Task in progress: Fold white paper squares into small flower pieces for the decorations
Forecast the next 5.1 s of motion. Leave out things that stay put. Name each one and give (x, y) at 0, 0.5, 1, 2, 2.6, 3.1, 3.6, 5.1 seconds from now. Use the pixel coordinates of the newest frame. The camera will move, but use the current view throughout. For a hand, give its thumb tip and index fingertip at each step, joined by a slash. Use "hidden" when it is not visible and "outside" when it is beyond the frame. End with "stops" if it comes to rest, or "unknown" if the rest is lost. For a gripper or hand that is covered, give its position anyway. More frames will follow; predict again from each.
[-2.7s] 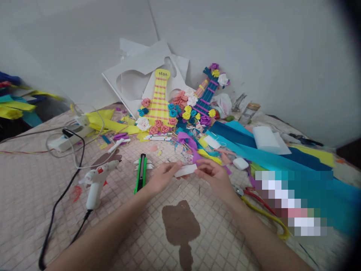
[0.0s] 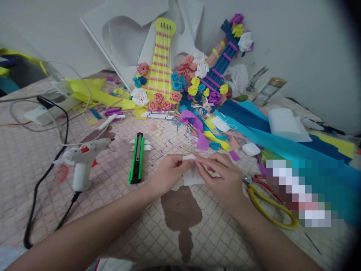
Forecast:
left hand: (195, 162)/(196, 172) (194, 161)/(195, 171) (198, 166)/(197, 175) (201, 166)/(194, 178) (199, 168)/(192, 179) (199, 165)/(190, 178) stops

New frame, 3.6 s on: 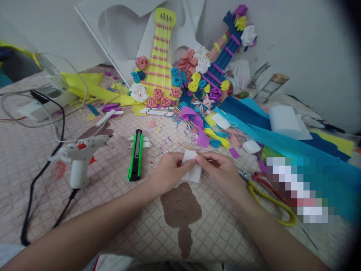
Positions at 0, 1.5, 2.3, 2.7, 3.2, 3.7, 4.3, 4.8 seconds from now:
left hand: (197, 161)/(187, 173) (198, 163)/(187, 175) (196, 160)/(190, 172) (193, 158)/(193, 157) (187, 147)/(190, 148) (188, 151)/(190, 154) (195, 157)/(195, 161) (196, 158)/(194, 161)

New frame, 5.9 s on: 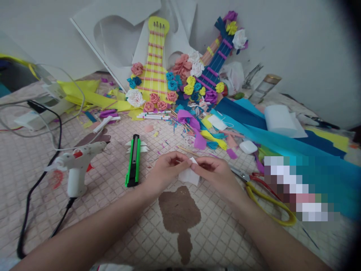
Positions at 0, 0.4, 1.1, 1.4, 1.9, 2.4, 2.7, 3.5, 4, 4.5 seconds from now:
left hand: (192, 162)/(190, 165) (192, 161)/(192, 165) (192, 160)/(192, 165) (192, 160)/(192, 166) (190, 158)/(190, 165) (193, 161)/(192, 167) (192, 160)/(192, 167) (196, 166)/(191, 175) (196, 164)/(191, 174) (196, 166)/(188, 178)
right hand: (191, 165)/(188, 166) (191, 167)/(191, 171) (192, 165)/(192, 168) (194, 163)/(191, 164) (196, 160)/(193, 161) (194, 163)/(191, 163) (196, 160)/(192, 162) (199, 158)/(195, 160) (196, 160)/(193, 160) (194, 161)/(191, 162)

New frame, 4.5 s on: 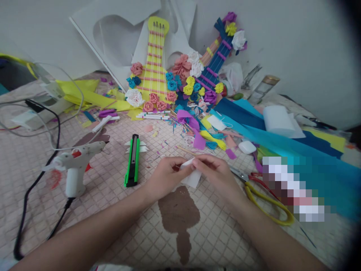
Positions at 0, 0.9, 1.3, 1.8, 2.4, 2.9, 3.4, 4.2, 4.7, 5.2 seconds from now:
white paper square: (192, 174) (192, 175) (193, 175) (190, 170) (191, 171) (192, 175) (192, 175) (191, 170) (185, 158) (182, 151)
left hand: (195, 165)/(187, 178) (195, 165)/(186, 178) (195, 165)/(186, 179) (192, 160)/(188, 175) (193, 163)/(188, 175) (193, 166)/(186, 178) (193, 165)/(186, 178) (197, 170)/(192, 176) (190, 159)/(192, 159) (186, 155)/(186, 162)
right hand: (194, 161)/(190, 162) (193, 161)/(191, 163) (194, 161)/(191, 163) (196, 161)/(192, 160) (195, 161)/(191, 161) (195, 160)/(192, 162) (195, 160)/(192, 162) (199, 158)/(198, 157) (198, 158)/(198, 159) (197, 159)/(196, 162)

